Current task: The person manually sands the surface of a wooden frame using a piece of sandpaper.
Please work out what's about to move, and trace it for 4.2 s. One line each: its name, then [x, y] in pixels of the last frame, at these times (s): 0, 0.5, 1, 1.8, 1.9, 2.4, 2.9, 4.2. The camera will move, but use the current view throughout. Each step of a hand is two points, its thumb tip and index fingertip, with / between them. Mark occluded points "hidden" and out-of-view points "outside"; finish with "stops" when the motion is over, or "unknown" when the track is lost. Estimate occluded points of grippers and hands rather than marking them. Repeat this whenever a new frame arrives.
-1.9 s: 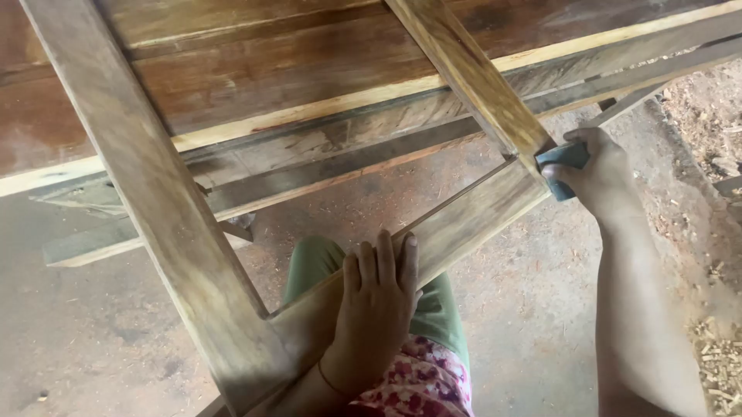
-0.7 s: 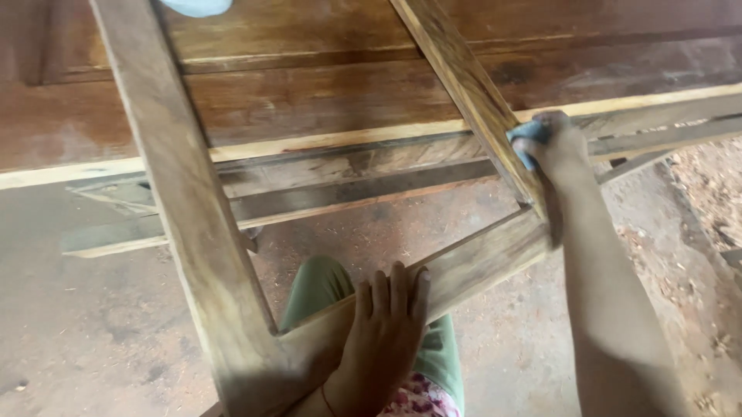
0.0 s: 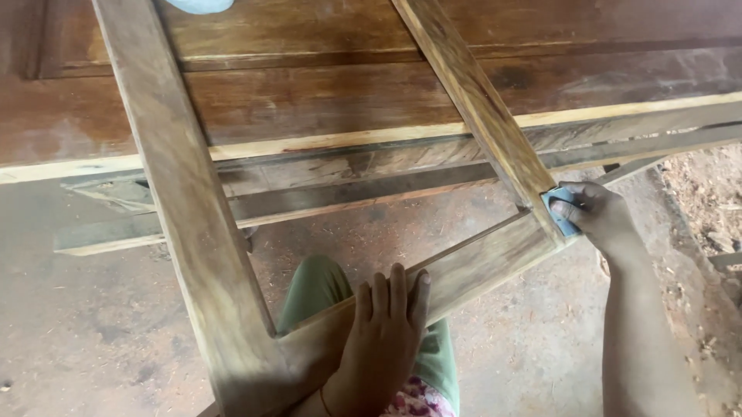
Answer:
blue folded sandpaper: [561, 208] [513, 123] [557, 203] [557, 209] [556, 214] [499, 131] [547, 210] [532, 197]
right hand: [555, 205]/[561, 190] [508, 122]/[518, 110] [554, 199]/[554, 187] [552, 208]/[556, 192] [552, 211]/[557, 193] [490, 130]/[505, 119] [540, 213]/[550, 190] [516, 216]/[536, 181]

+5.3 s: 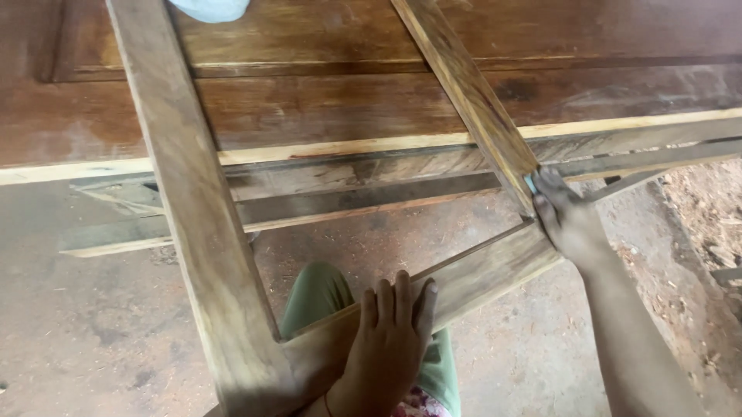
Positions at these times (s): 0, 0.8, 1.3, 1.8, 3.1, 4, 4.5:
wooden frame: [461, 280] [461, 279] [458, 284] [460, 284] [459, 280] [447, 287] [450, 287]
blue folded sandpaper: [534, 185] [552, 220] [488, 126] [531, 208] [545, 222] [531, 182] [532, 194]
right hand: [535, 196]/[535, 175] [560, 239]/[556, 215] [491, 138]/[492, 119] [534, 230]/[534, 198] [541, 243]/[544, 207] [525, 197]/[529, 169] [522, 205]/[532, 180]

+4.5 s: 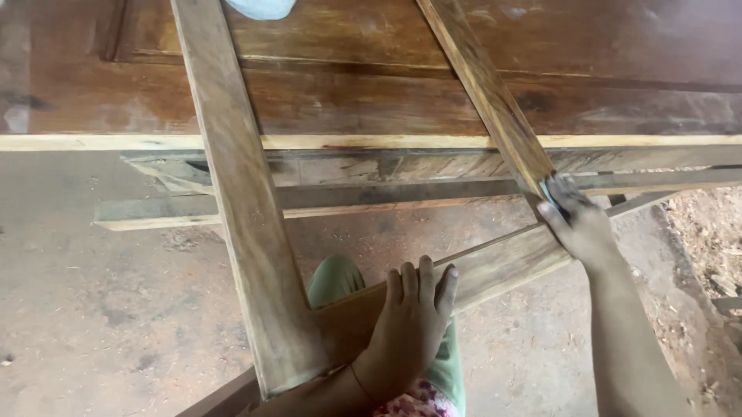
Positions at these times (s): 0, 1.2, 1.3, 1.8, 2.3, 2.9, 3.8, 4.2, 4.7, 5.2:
wooden frame: [475, 273] [473, 273] [474, 273] [474, 271] [470, 274] [473, 276] [475, 279] [478, 280] [481, 294] [469, 291]
blue folded sandpaper: [552, 196] [552, 214] [539, 184] [530, 151] [570, 252] [534, 238] [542, 223] [546, 228] [550, 234] [454, 266]
left hand: [441, 313]/[449, 265] [445, 316]/[450, 266] [445, 313]/[451, 266] [446, 306]/[453, 264] [439, 304]/[448, 263] [473, 350]/[442, 262] [422, 358]/[365, 303] [418, 357]/[383, 305] [424, 357]/[402, 300] [421, 345]/[403, 294]
right hand: [542, 205]/[553, 182] [544, 235]/[555, 203] [531, 206]/[542, 173] [525, 165]/[531, 140] [564, 275]/[569, 244] [542, 242]/[523, 237] [534, 237]/[530, 235] [372, 312]/[342, 287] [560, 230]/[549, 221] [476, 295]/[464, 287]

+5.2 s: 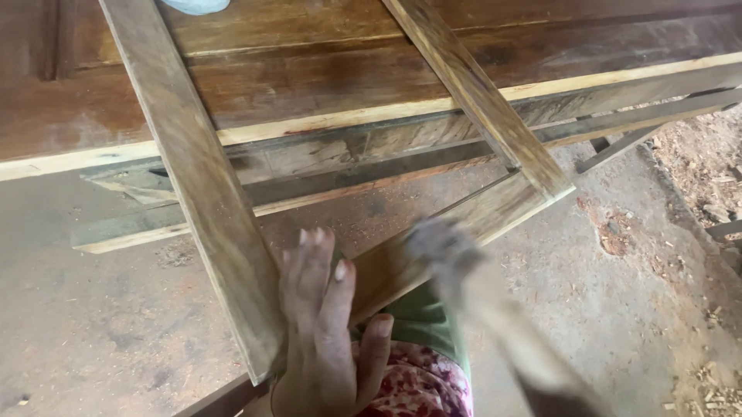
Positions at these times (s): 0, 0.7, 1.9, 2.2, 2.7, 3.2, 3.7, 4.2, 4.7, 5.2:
wooden frame: [412, 250] [421, 251] [428, 247] [432, 249] [429, 244] [429, 249] [426, 265] [425, 274] [428, 263] [357, 266]
blue folded sandpaper: [423, 235] [467, 223] [544, 194] [512, 144] [494, 101] [497, 108] [511, 134] [523, 147] [526, 128] [497, 141]
left hand: [377, 314]/[337, 262] [407, 308]/[385, 238] [406, 312]/[385, 240] [408, 314]/[387, 248] [406, 302]/[393, 232] [402, 310]/[402, 238] [395, 318]/[405, 249] [380, 330]/[397, 253] [425, 282]/[405, 251] [318, 260]/[317, 248]
right hand: [449, 261]/[436, 254] [461, 240]/[456, 230] [546, 217]/[546, 189] [505, 169]/[510, 134] [471, 132]/[493, 87] [477, 137]/[500, 98] [487, 160]/[513, 118] [494, 171]/[532, 139] [506, 126]/[494, 136] [478, 142]/[472, 146]

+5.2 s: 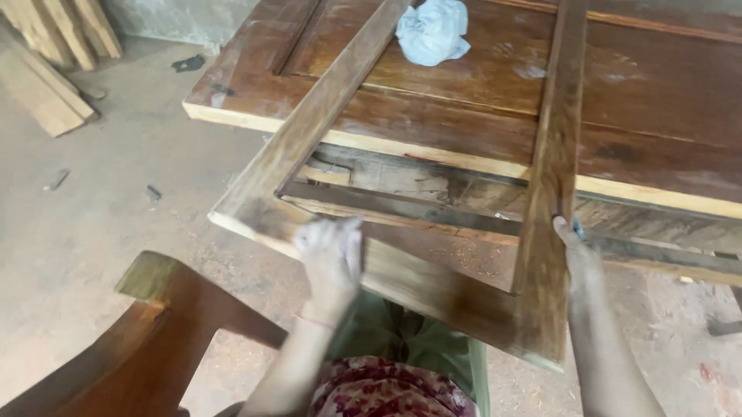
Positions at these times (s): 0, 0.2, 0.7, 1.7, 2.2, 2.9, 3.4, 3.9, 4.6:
wooden frame: [394, 273] [340, 266] [254, 224] [239, 204] [255, 201] [255, 201] [256, 215] [258, 219] [202, 222]
blue folded sandpaper: [577, 228] [538, 229] [440, 232] hidden hidden hidden [400, 218] [364, 276] [451, 166]
left hand: [363, 239]/[366, 232] [451, 332]/[455, 302] [380, 313]/[380, 257] [389, 289]/[343, 220] [403, 285]/[363, 224] [379, 265]/[350, 220] [401, 269]/[398, 220] [374, 296]/[354, 266] [462, 172]/[447, 143]
right hand: [555, 220]/[551, 226] [521, 223]/[528, 221] [452, 230]/[434, 224] [448, 166]/[452, 142] [443, 180]/[446, 153] [385, 221]/[381, 193] [398, 241]/[403, 225] [561, 157]/[568, 152] [565, 166]/[594, 165]

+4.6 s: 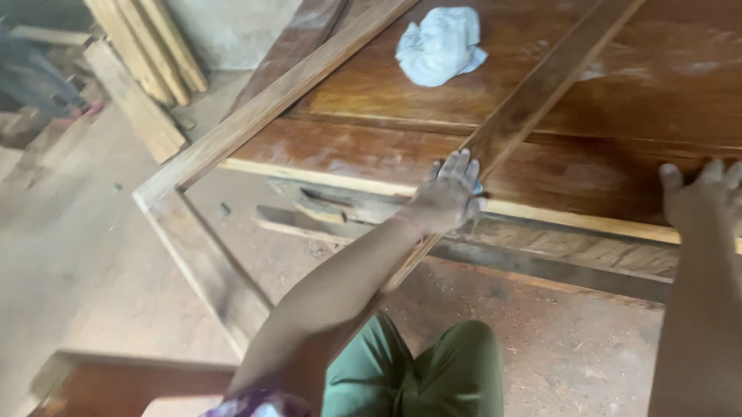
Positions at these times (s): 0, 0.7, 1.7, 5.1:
wooden frame: [209, 269] [207, 257] [193, 248] [222, 271]
blue folded sandpaper: [477, 188] [439, 210] [455, 193] hidden
left hand: [488, 195]/[473, 159] [445, 228]/[436, 183] [467, 206]/[456, 163] [342, 333]/[340, 323]
right hand: [670, 165]/[727, 159] [657, 157]/[708, 150] [649, 168]/[701, 159] unknown

